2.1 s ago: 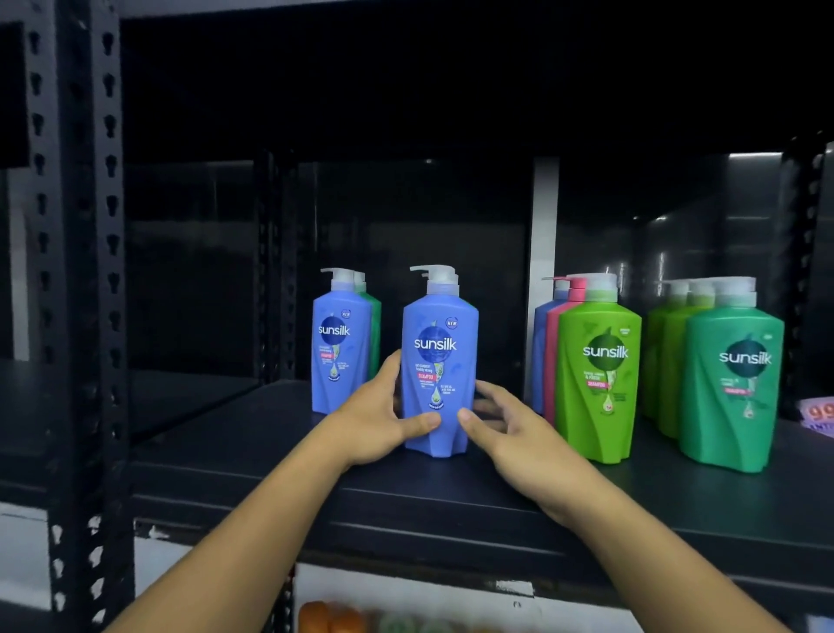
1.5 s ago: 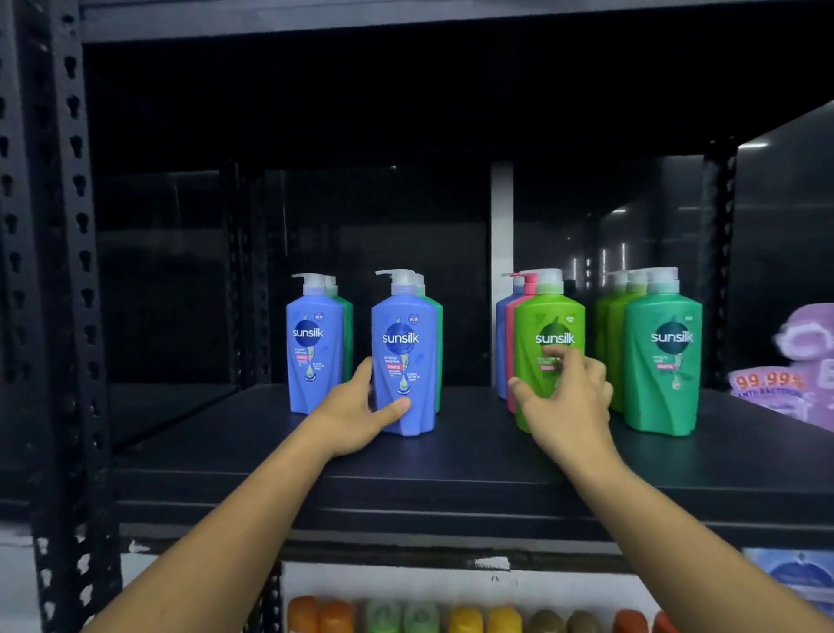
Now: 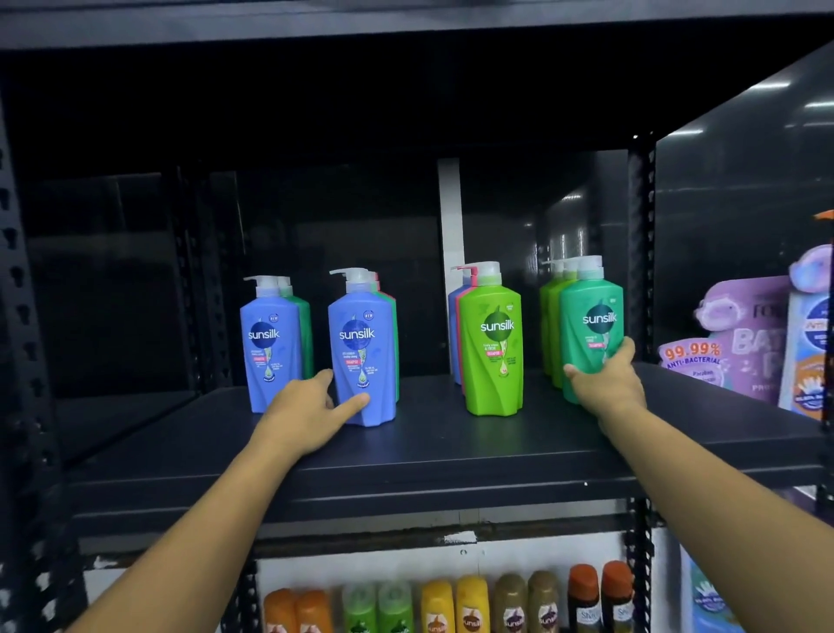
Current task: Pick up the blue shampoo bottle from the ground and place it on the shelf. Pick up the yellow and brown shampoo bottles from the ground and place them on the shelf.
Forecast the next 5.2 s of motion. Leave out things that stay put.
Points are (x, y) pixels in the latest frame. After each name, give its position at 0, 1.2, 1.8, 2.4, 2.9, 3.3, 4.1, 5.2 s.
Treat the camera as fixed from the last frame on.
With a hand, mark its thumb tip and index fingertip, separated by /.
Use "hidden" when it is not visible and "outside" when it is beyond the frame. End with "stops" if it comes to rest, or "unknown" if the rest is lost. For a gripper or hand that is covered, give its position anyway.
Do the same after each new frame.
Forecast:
left hand: (365, 395)/(333, 400) outside outside outside outside outside outside outside
right hand: (567, 369)/(620, 347) outside outside outside outside outside outside outside

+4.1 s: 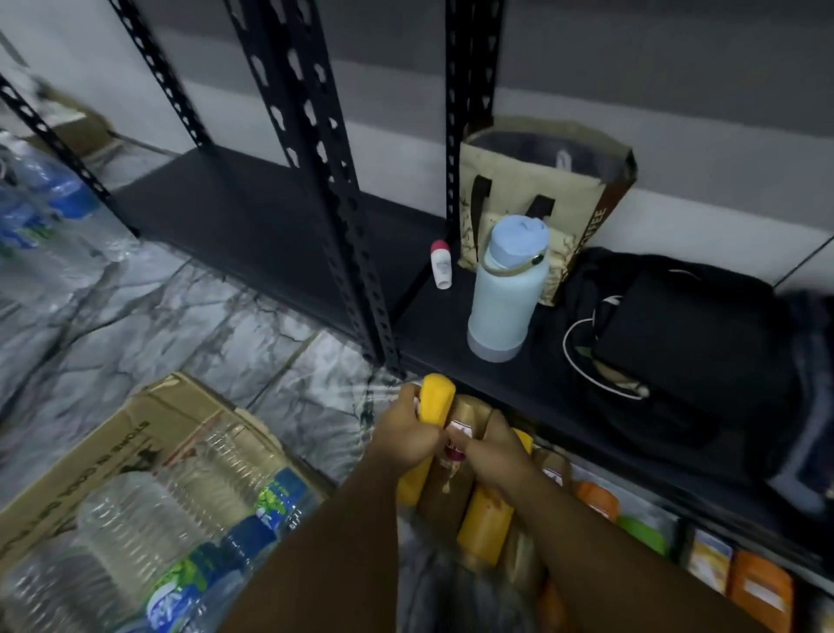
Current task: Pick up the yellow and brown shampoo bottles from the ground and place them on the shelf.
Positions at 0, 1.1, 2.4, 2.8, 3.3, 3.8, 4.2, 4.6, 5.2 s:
yellow Sunsilk bottle: (425, 437) (411, 442) hidden hidden outside outside outside outside outside
brown Sunsilk bottle: (455, 457) (477, 470) hidden hidden outside outside outside outside outside
right hand: (449, 424)/(469, 416) (465, 460)/(505, 415) unknown

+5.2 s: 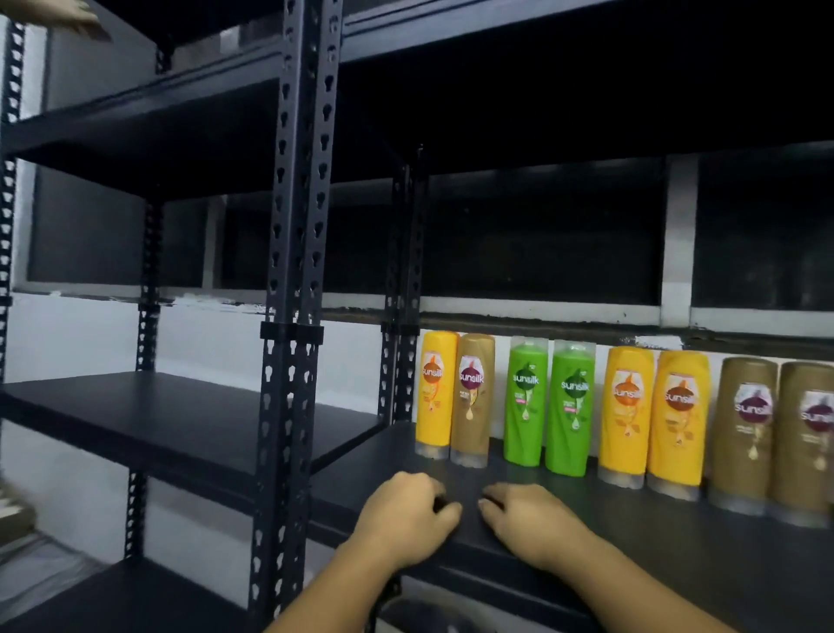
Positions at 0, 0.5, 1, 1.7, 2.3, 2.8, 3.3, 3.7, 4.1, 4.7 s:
yellow Sunsilk bottle: hidden hidden outside outside outside outside outside outside outside (562, 481)
brown Sunsilk bottle: hidden hidden outside outside outside outside outside outside outside (640, 487)
left hand: (458, 503)/(439, 517) outside outside outside outside outside outside outside outside (571, 382)/(536, 345)
right hand: (481, 500)/(488, 504) outside outside outside outside outside outside outside outside (644, 357)/(636, 352)

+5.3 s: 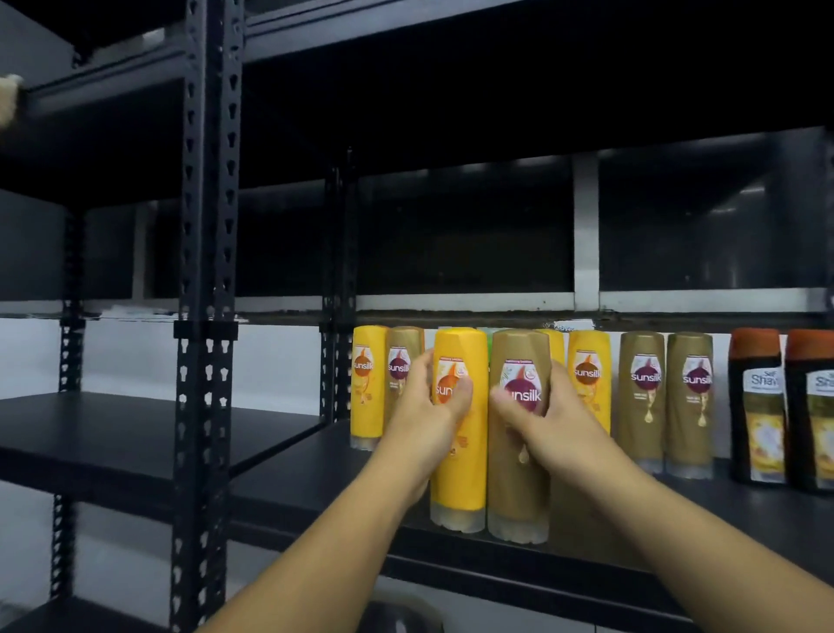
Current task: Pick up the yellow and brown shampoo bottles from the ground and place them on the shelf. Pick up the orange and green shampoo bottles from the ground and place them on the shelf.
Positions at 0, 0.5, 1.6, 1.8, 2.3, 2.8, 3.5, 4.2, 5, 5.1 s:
yellow Sunsilk bottle: (459, 429) (457, 415) (451, 395) stops
brown Sunsilk bottle: (519, 435) (508, 419) (496, 398) stops
left hand: (471, 371)/(441, 343) (473, 421)/(445, 387) (464, 433)/(441, 397) (462, 432)/(441, 407) (456, 438)/(440, 414) (453, 465)/(441, 465) (467, 545)/(475, 526) outside outside outside
right hand: (493, 386)/(521, 356) (492, 462)/(511, 428) (488, 455)/(504, 414) (485, 452)/(506, 425) (482, 449)/(510, 451) (486, 456)/(508, 462) (512, 570)/(503, 532) outside outside outside

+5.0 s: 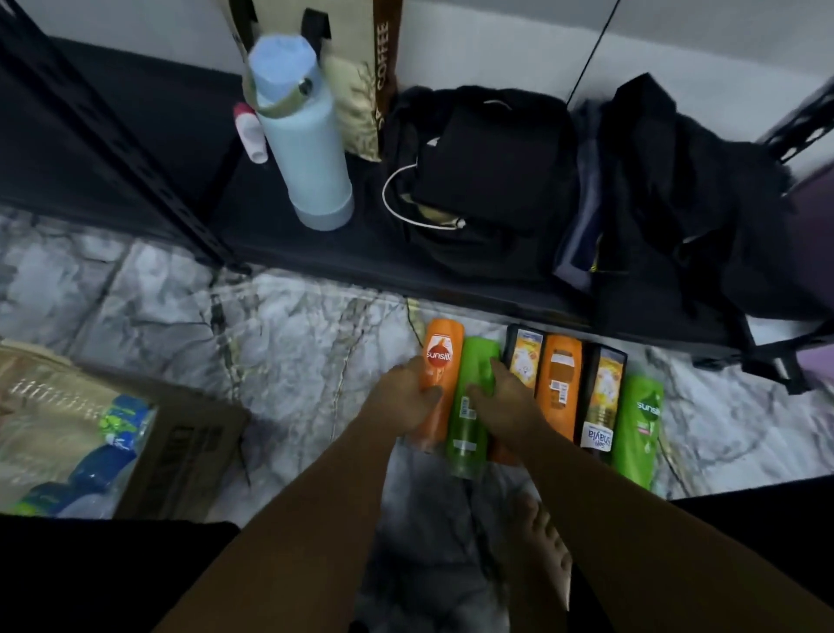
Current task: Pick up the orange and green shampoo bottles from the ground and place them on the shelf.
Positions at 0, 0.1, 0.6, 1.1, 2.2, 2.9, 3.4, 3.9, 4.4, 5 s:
orange Sunsilk bottle: (435, 385) (435, 385) (422, 398) (399, 411) (387, 347) (362, 368) outside hidden hidden hidden
green Sunsilk bottle: (472, 406) (472, 406) (464, 408) (445, 409) (432, 347) (411, 358) hidden hidden hidden hidden
left hand: (440, 386)/(427, 368) (439, 379)/(428, 358) (436, 391)/(412, 373) (409, 411)/(388, 383) (398, 368)/(385, 330) (379, 372)/(364, 338) unknown
right hand: (470, 383)/(494, 356) (471, 373)/(491, 353) (438, 383)/(477, 343) (411, 395)/(429, 350) (426, 309)/(437, 307) (403, 367)/(424, 334) unknown

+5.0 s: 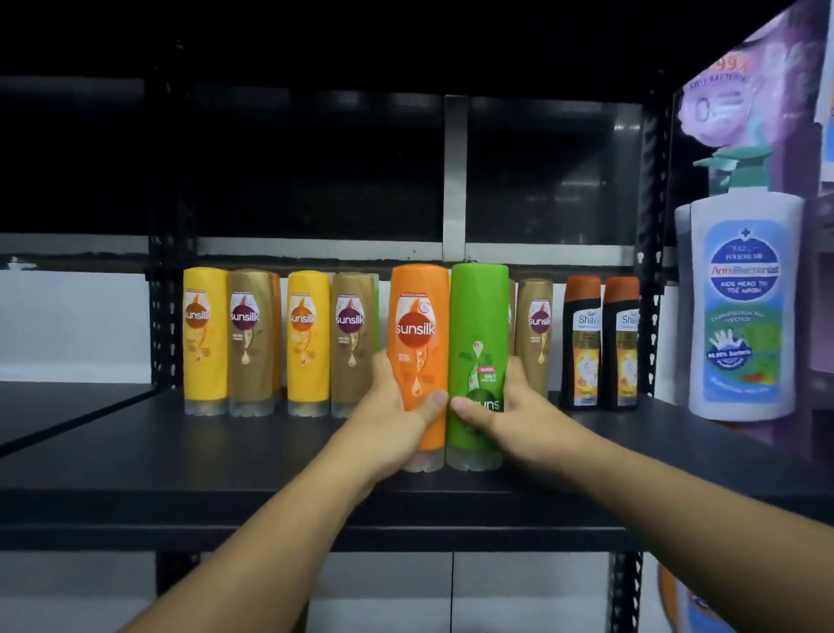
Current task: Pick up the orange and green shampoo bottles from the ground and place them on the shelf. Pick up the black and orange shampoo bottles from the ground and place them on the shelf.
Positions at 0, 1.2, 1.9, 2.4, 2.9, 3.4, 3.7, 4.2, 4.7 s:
orange Sunsilk bottle: (418, 367) (409, 350) (407, 347) (405, 345) (405, 345) (405, 345) (405, 345) hidden hidden
green Sunsilk bottle: (477, 367) (451, 349) (448, 348) (450, 346) (450, 346) (450, 346) (450, 346) hidden hidden
left hand: (445, 391)/(409, 352) (416, 391)/(389, 356) (412, 385)/(383, 390) (422, 426)/(408, 429) (444, 464)/(440, 469) outside outside outside outside
right hand: (448, 402)/(476, 356) (437, 402)/(456, 369) (440, 399)/(469, 403) (444, 415)/(466, 424) (463, 462)/(462, 469) outside outside outside outside

